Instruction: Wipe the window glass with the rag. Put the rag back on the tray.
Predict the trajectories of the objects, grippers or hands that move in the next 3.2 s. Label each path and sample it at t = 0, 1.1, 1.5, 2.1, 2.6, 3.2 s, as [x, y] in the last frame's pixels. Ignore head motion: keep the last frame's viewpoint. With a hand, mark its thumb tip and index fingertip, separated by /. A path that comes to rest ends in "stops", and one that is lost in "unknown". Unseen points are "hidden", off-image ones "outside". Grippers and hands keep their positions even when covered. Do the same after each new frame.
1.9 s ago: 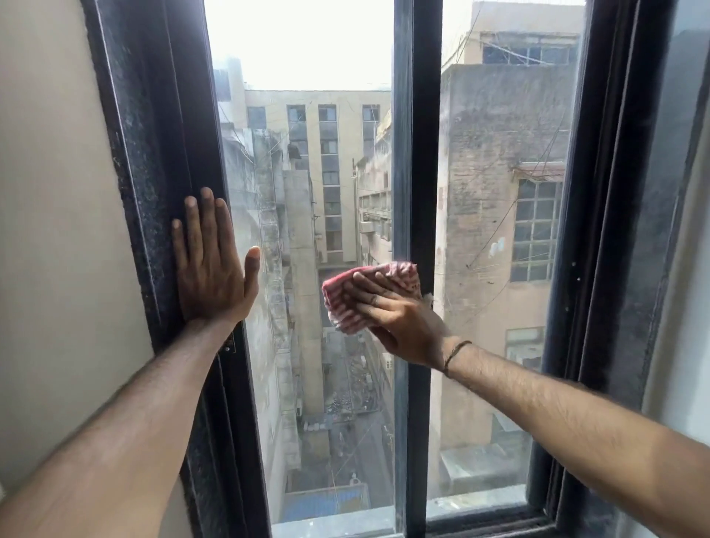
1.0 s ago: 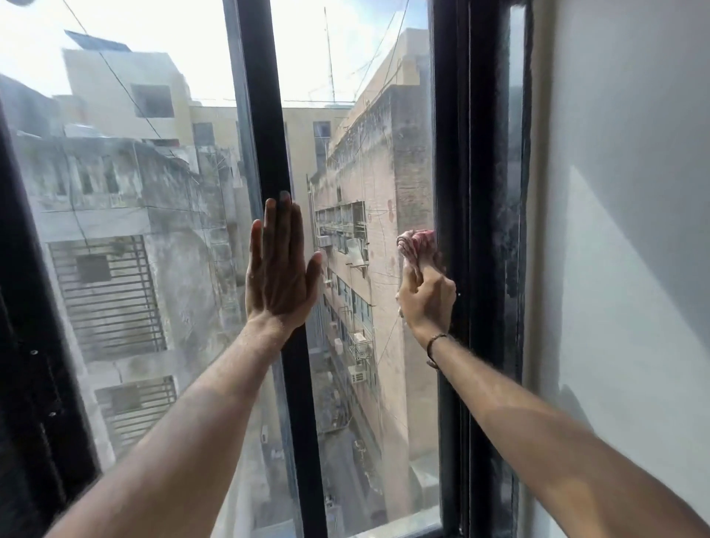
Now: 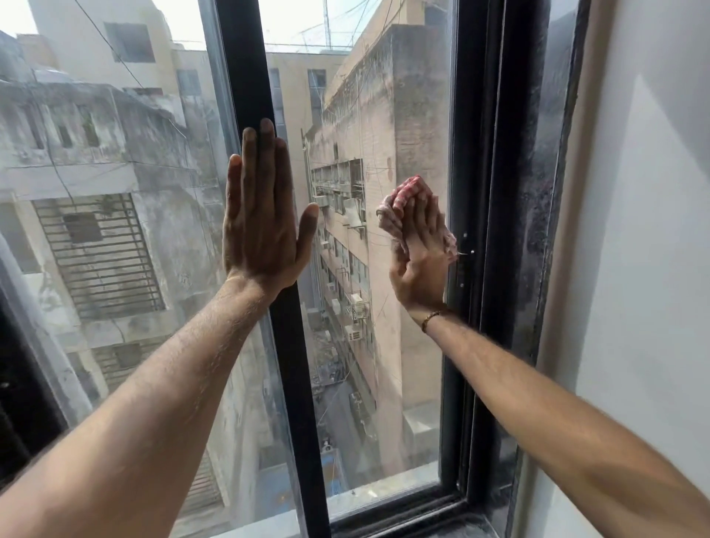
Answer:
red and white checked rag: [414, 220] [419, 178] [369, 312] [272, 378] outside outside
left hand: [314, 202]/[273, 141] [317, 207]/[272, 148] [316, 207]/[274, 149] [225, 327]/[216, 317] outside outside
right hand: [391, 244]/[399, 213] [406, 193]/[420, 160] [376, 325]/[354, 306] [282, 345]/[267, 353] outside outside

